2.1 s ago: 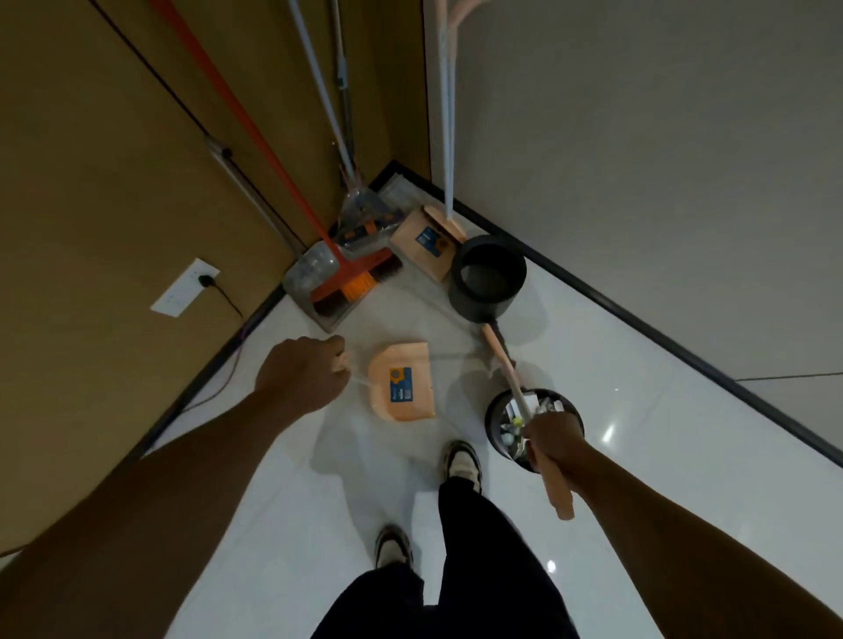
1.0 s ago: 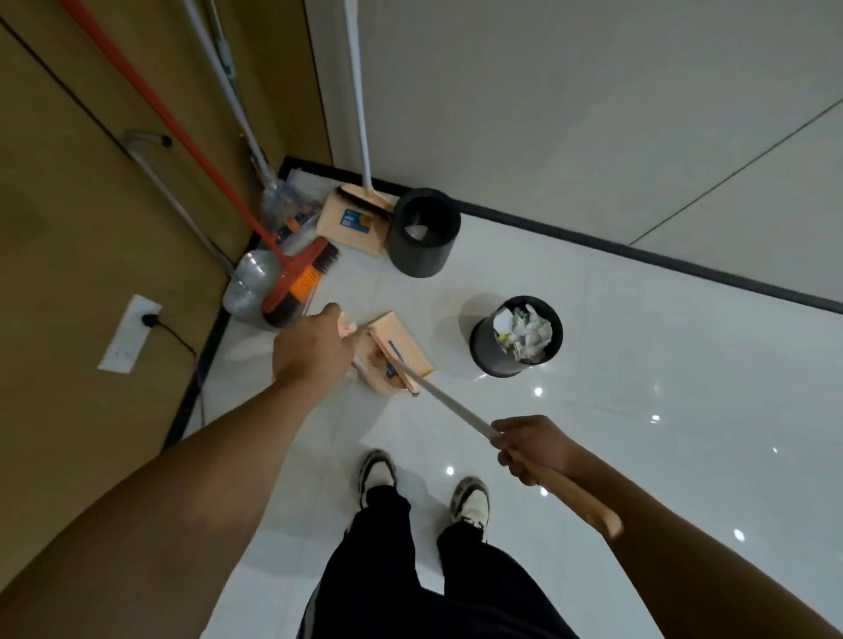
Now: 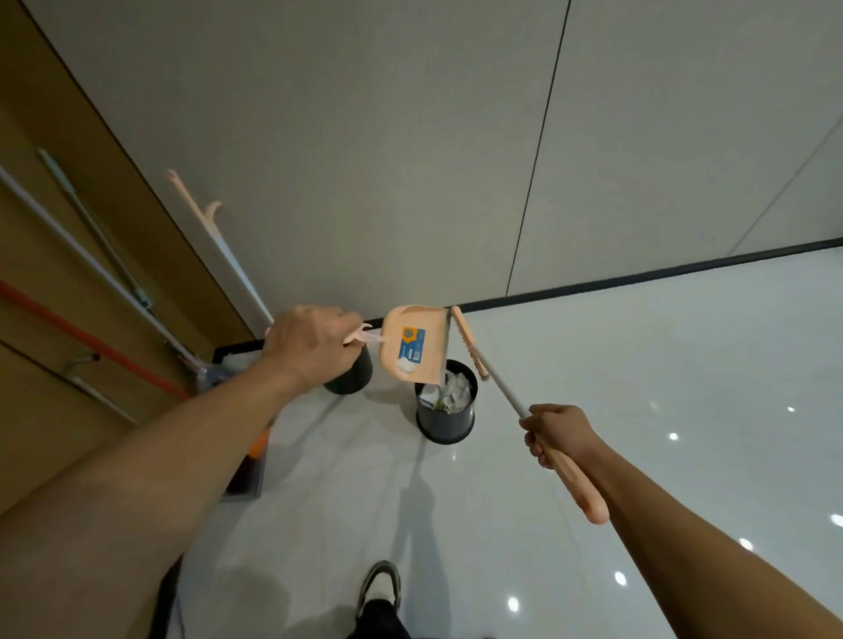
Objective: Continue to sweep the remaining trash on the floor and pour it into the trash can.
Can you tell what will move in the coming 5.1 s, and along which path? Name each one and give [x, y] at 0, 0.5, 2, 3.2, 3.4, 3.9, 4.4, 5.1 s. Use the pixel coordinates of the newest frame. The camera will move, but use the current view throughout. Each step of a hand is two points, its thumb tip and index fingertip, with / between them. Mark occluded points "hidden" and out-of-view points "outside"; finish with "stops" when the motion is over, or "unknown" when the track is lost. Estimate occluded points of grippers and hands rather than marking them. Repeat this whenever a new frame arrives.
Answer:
peach broom with grey pole: [507, 393] [499, 380] [518, 366] [793, 357] [827, 364] outside outside outside
peach long-handled dustpan: [412, 344] [416, 323] [435, 304] [742, 407] [755, 403] [772, 394] outside outside
left hand: [351, 344]/[341, 340] [344, 330]/[355, 339] [398, 253]/[407, 258] [786, 344]/[788, 342] [832, 380]/[821, 360] outside outside outside
right hand: [526, 428]/[522, 422] [511, 410]/[511, 402] [529, 396]/[527, 395] outside/[813, 340] outside outside outside outside

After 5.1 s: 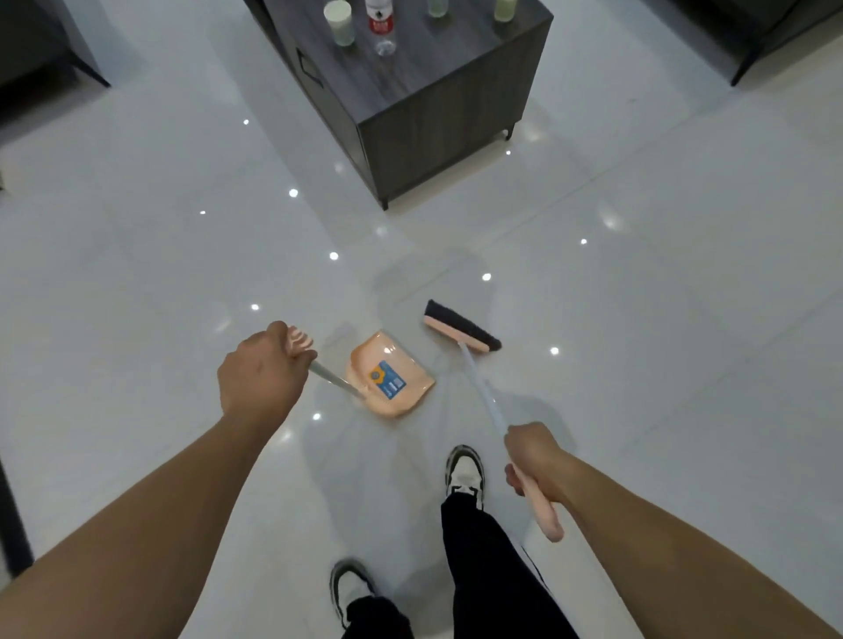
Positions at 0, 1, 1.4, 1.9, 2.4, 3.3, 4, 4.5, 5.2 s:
peach broom with grey pole: [490, 402] [420, 438] [399, 449] [428, 411] [438, 442] [321, 527] outside outside outside
peach long-handled dustpan: [389, 375] [298, 400] [285, 419] [282, 484] [293, 507] outside outside outside outside
left hand: [305, 350]/[285, 350] [228, 388]/[209, 389] [204, 394]/[188, 395] [179, 498]/[167, 508] [202, 528]/[195, 534] outside outside outside outside
right hand: [515, 446]/[506, 456] [437, 485]/[433, 491] [417, 490]/[417, 503] [449, 465]/[442, 470] [484, 497]/[470, 476] [347, 571]/[348, 580] outside outside outside

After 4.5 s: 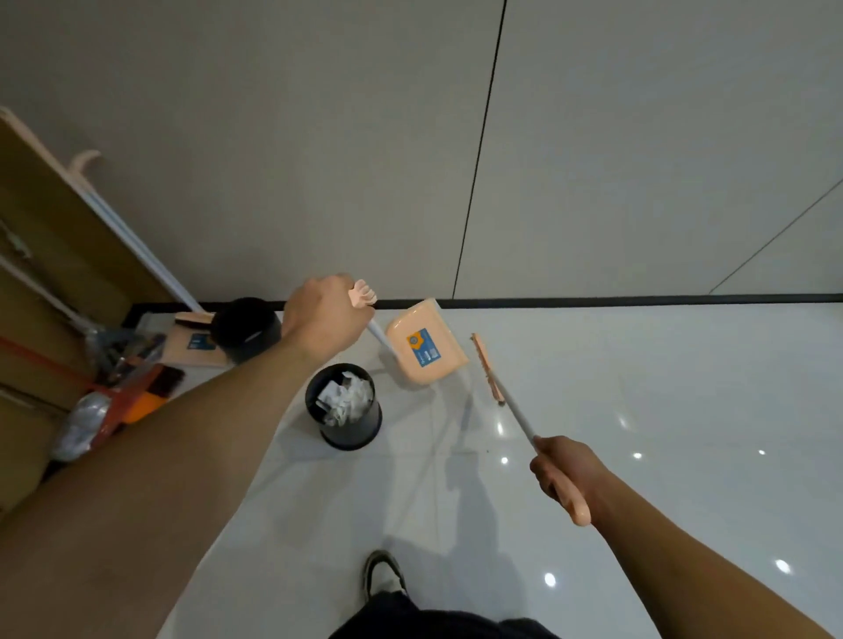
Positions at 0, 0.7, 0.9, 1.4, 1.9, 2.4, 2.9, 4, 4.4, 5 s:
peach broom with grey pole: [518, 415] [564, 465] [539, 463] [448, 456] [437, 447] [430, 451] [432, 455] [348, 488] [370, 536] [370, 536]
peach long-handled dustpan: [423, 344] [443, 482] [449, 484] [458, 495] [461, 496] [463, 498] [465, 499] [456, 487] [445, 488] [445, 488]
left hand: [366, 306]/[348, 305] [445, 404]/[436, 406] [477, 423]/[451, 421] [511, 448]/[469, 443] [477, 443]/[464, 472] [485, 442]/[465, 473] [486, 452]/[467, 477] [505, 474]/[484, 466] [554, 449]/[532, 444] [483, 468]/[473, 463]
right hand: [540, 442]/[536, 458] [599, 459]/[601, 465] [582, 448]/[584, 453] [514, 424]/[512, 427] [487, 427]/[488, 424] [478, 431]/[484, 431] [477, 443]/[479, 439] [583, 424]/[587, 426] [594, 406]/[592, 412] [499, 445]/[495, 444]

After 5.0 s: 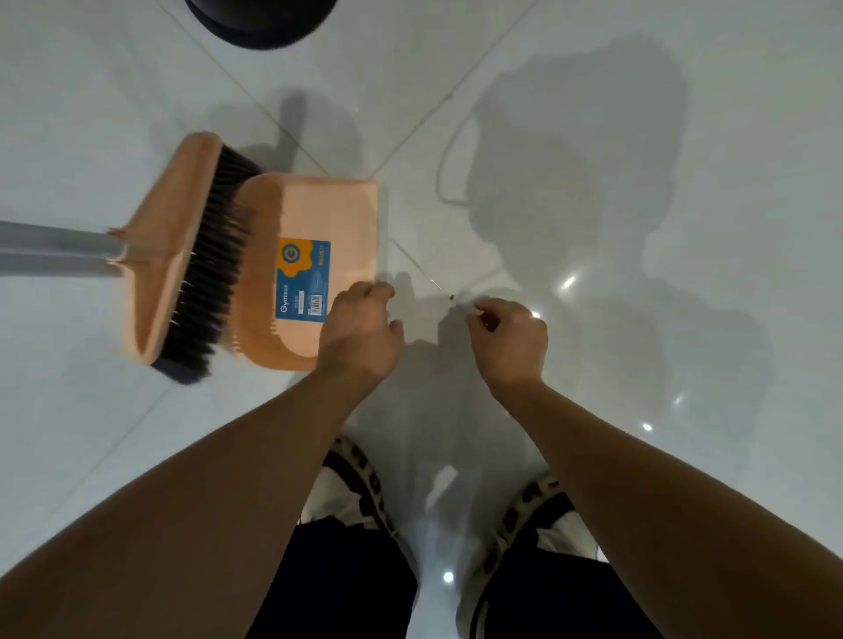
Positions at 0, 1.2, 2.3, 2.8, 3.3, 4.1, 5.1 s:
peach broom with grey pole: [79, 244] [79, 244] [79, 244] outside hidden hidden hidden
peach long-handled dustpan: [306, 270] [306, 270] [306, 270] [224, 327] [117, 414] hidden hidden
left hand: [391, 316]/[388, 288] [375, 298]/[385, 271] unknown
right hand: [474, 314]/[473, 301] [493, 331]/[480, 315] unknown

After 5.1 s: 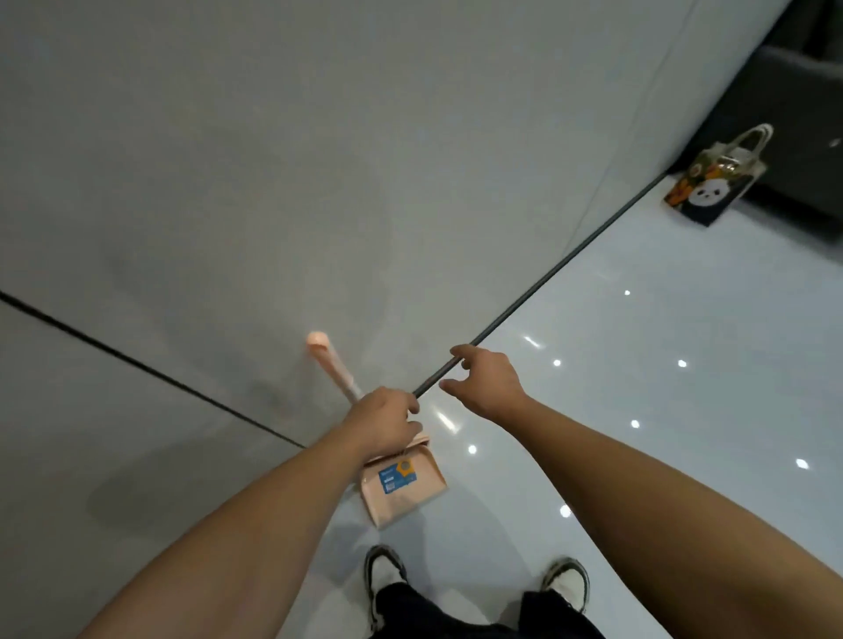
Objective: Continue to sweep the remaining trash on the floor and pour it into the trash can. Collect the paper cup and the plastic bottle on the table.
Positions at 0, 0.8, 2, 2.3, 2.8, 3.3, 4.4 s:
left hand: [418, 421]/[416, 411] outside outside outside outside outside outside
right hand: [438, 381]/[452, 348] outside outside outside outside outside outside

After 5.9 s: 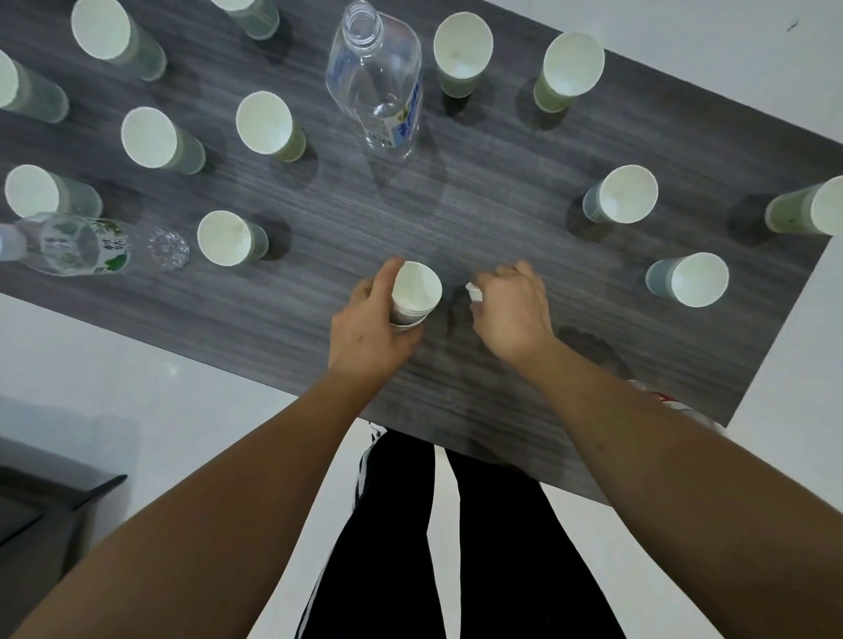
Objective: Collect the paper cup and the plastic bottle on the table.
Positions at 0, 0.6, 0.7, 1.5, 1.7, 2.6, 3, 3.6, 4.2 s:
paper cup: [410, 303] [511, 264] [520, 260] [588, 248] [601, 241] [596, 213] [467, 207] [352, 227] [189, 245]
paper cup: [415, 290] [511, 257] [520, 253] [587, 240] [600, 235] [595, 208] [467, 201] [358, 222] [202, 242]
paper cup: [476, 292] [619, 212] [608, 227] [716, 273] [734, 260] [717, 218] [584, 53] [489, 84] [377, 255]
paper cup: [622, 195] [611, 208] [605, 215] [735, 272] [756, 253] hidden hidden hidden hidden
paper cup: [689, 279] [689, 279] [689, 279] [689, 279] [689, 279] [721, 211] hidden hidden hidden
paper cup: [809, 208] [809, 208] [809, 208] [809, 208] [809, 208] [691, 217] hidden hidden hidden
paper cup: [569, 71] [569, 71] [569, 71] [569, 71] [569, 71] [569, 71] [569, 71] [481, 93] hidden
paper cup: [462, 53] [462, 53] [462, 53] [462, 53] [462, 53] [462, 53] [462, 53] [470, 98] [324, 252]
left hand: [421, 321]/[400, 260] [530, 282]/[503, 233] [539, 281]/[515, 230] [607, 276]/[592, 212] [622, 267]/[607, 201] [614, 240]/[608, 173] [489, 227]/[459, 168] [374, 240]/[335, 187] [215, 256]/[144, 207]
right hand: [481, 298]/[481, 285] [595, 222]/[605, 234] [589, 235]/[594, 243] [694, 282]/[705, 273] [719, 272]/[725, 258] [706, 237]/[710, 222] [565, 91]/[563, 65] [453, 123]/[456, 117] [322, 281]/[328, 287]

